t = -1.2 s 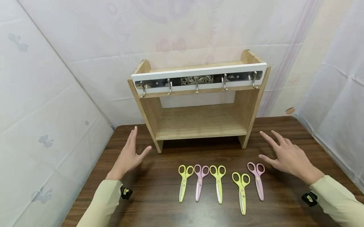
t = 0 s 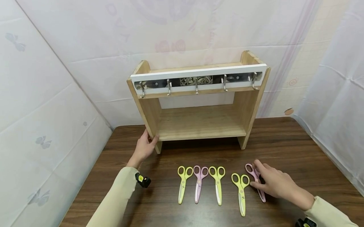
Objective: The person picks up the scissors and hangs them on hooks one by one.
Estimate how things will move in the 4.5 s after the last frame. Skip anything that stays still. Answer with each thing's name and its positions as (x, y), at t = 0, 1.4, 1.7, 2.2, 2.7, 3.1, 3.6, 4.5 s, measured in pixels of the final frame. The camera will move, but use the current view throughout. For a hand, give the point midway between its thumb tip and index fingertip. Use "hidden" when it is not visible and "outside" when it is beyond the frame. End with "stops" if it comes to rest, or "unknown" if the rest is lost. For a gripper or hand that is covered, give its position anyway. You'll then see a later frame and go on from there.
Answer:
pink scissors: (257, 182) (266, 177) (267, 175) (269, 154) (266, 126) (264, 108) (258, 103) (254, 106)
right hand: (248, 178) (264, 183) (266, 180) (269, 159) (266, 130) (263, 113) (256, 107) (251, 111)

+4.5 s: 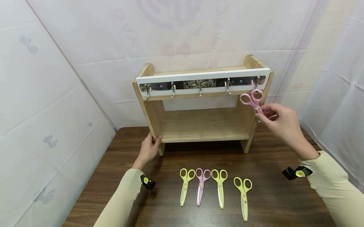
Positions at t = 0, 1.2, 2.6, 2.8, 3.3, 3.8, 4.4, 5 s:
yellow scissors: (243, 197) (243, 197) (243, 197) (243, 197) (244, 196) (249, 194) (250, 193) (251, 191)
right hand: (254, 114) (252, 118) (237, 175) (234, 183) (233, 192) (240, 190) (254, 197) (254, 195)

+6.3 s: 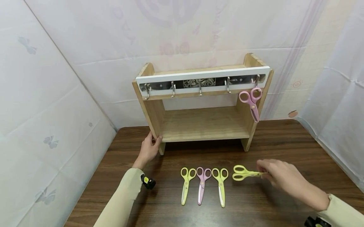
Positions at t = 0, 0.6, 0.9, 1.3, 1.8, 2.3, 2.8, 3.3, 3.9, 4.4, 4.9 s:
yellow scissors: (253, 173) (243, 128) (236, 116) (236, 106) (234, 109) (232, 110) (227, 109) stops
right hand: (258, 177) (249, 131) (243, 121) (240, 113) (236, 116) (234, 117) (226, 118) (226, 118) (226, 122) (224, 149) (215, 178)

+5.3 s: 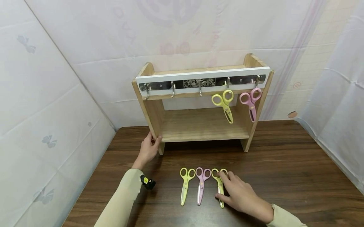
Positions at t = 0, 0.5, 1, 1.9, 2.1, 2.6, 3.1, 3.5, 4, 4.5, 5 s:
yellow scissors: (220, 187) (220, 187) (226, 187) (228, 186) (228, 184) (228, 183) (230, 169) (222, 138) (209, 116) (205, 112) (205, 113)
right hand: (212, 188) (213, 189) (220, 192) (230, 188) (230, 187) (231, 187) (233, 169) (227, 139) (211, 123) (206, 121) (206, 122)

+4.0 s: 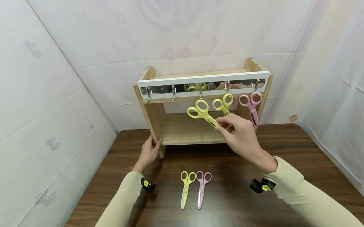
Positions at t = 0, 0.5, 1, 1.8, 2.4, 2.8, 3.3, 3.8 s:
yellow scissors: (209, 119) (206, 115) (206, 116) (203, 114) stops
right hand: (212, 126) (207, 124) (207, 125) (203, 125) (202, 125) (201, 125) (202, 135) (199, 158)

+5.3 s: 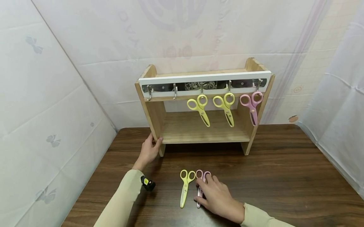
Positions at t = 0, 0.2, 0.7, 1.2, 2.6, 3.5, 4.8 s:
pink scissors: (201, 187) (201, 188) (209, 189) (216, 188) (217, 187) (211, 168) (183, 113)
right hand: (192, 194) (192, 195) (203, 197) (214, 189) (218, 189) (213, 168) (183, 121)

